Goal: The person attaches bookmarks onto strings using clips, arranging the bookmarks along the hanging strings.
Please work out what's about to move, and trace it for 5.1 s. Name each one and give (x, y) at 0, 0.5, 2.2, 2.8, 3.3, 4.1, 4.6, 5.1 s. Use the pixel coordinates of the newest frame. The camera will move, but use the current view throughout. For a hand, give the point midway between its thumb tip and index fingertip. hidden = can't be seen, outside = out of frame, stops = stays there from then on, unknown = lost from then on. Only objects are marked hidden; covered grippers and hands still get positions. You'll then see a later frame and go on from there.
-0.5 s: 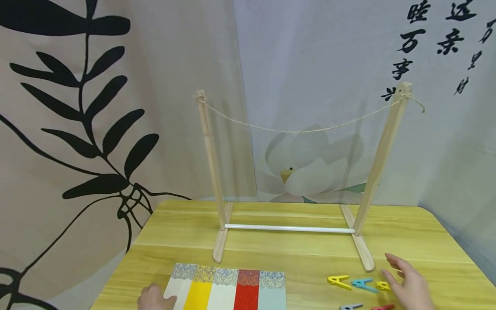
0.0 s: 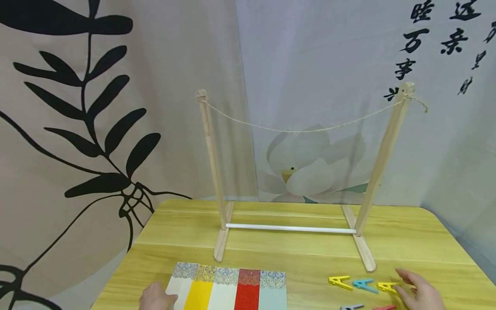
cream bookmark with patterned ends: (179, 289) (179, 290) (164, 279) (182, 256) (199, 238) (226, 206) (230, 187) (224, 170)
yellow clothespin: (388, 287) (388, 287) (388, 278) (377, 251) (353, 227) (307, 174) (277, 141) (248, 118)
right hand: (389, 277) (388, 287) (390, 283) (378, 257) (353, 231) (311, 176) (281, 143) (248, 113)

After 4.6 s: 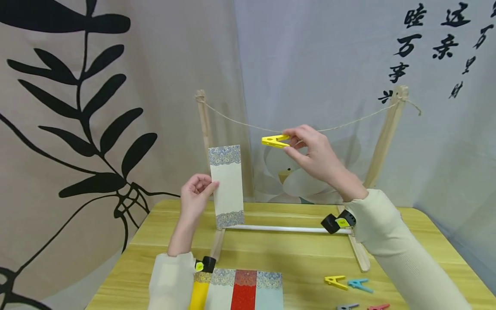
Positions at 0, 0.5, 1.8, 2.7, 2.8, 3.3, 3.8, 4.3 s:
cream bookmark with patterned ends: (227, 187) (221, 170) stops
yellow clothespin: (274, 141) (246, 118) (218, 111) (218, 120) stops
left hand: (211, 183) (205, 167) (203, 160) (205, 161) stops
right hand: (279, 143) (246, 113) (212, 101) (210, 110) stops

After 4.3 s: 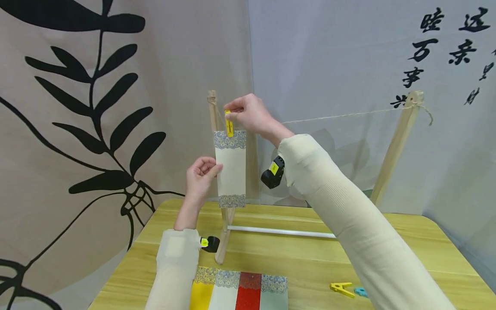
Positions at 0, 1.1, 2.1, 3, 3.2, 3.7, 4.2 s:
yellow clothespin: (229, 124) (239, 128) stops
left hand: (215, 164) (202, 176) (191, 212) (193, 242) (191, 248) (188, 260) (192, 266)
right hand: (221, 113) (235, 109) (280, 154) (312, 204) (318, 217) (334, 244) (355, 265)

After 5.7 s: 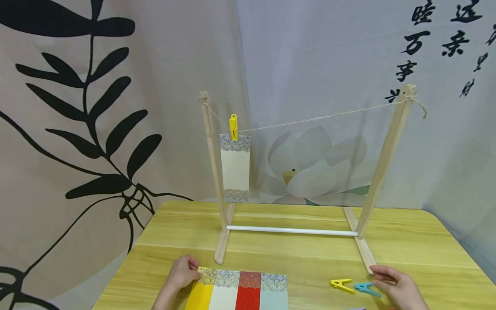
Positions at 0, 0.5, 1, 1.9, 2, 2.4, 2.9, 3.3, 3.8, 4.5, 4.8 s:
yellow bookmark with patterned ends: (200, 294) (200, 295) (197, 294) (191, 287) (192, 286) (198, 276) (222, 261) (238, 245) (254, 231) (267, 198) (269, 187)
light blue clothespin: (366, 288) (365, 287) (366, 287) (364, 277) (363, 273) (356, 254) (343, 228) (334, 209) (325, 186) (301, 153) (292, 135)
left hand: (194, 271) (195, 270) (191, 267) (185, 254) (185, 250) (189, 237) (206, 220) (219, 207) (234, 194) (247, 164) (250, 154)
right hand: (366, 275) (363, 283) (365, 287) (364, 278) (363, 275) (356, 255) (343, 228) (336, 209) (326, 189) (304, 154) (293, 132)

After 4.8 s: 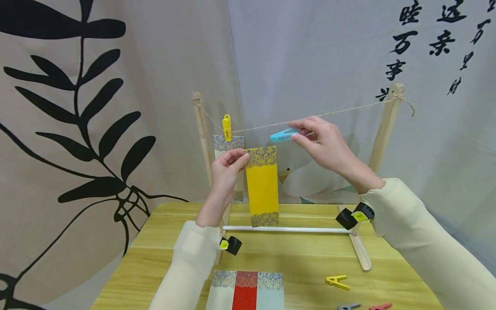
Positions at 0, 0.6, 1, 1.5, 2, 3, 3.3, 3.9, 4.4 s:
yellow bookmark with patterned ends: (263, 187) (265, 177) (262, 177) (260, 177) (261, 177) (256, 178) (261, 175) stops
light blue clothespin: (284, 135) (272, 119) (263, 116) (260, 126) (260, 132) stops
left hand: (243, 154) (245, 145) (244, 143) (243, 143) (243, 143) (240, 144) (234, 149) (218, 171) (209, 193)
right hand: (286, 132) (268, 111) (259, 107) (253, 118) (252, 123) (253, 119) (263, 118) (287, 150) (304, 179)

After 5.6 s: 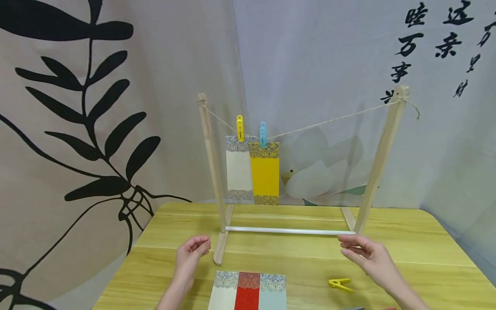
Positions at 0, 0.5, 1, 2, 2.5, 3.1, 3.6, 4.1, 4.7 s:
off-white bookmark with patterned ends: (223, 297) (223, 297) (223, 297) (223, 296) (223, 296) (223, 296) (223, 296) (222, 294) (214, 288)
yellow clothespin: (339, 283) (339, 283) (339, 283) (339, 283) (339, 282) (338, 282) (338, 282) (338, 280) (337, 267)
left hand: (206, 240) (208, 263) (210, 271) (214, 276) (213, 277) (213, 276) (213, 277) (213, 274) (204, 264)
right hand: (335, 242) (340, 264) (338, 277) (342, 287) (342, 288) (342, 288) (342, 287) (341, 286) (340, 273)

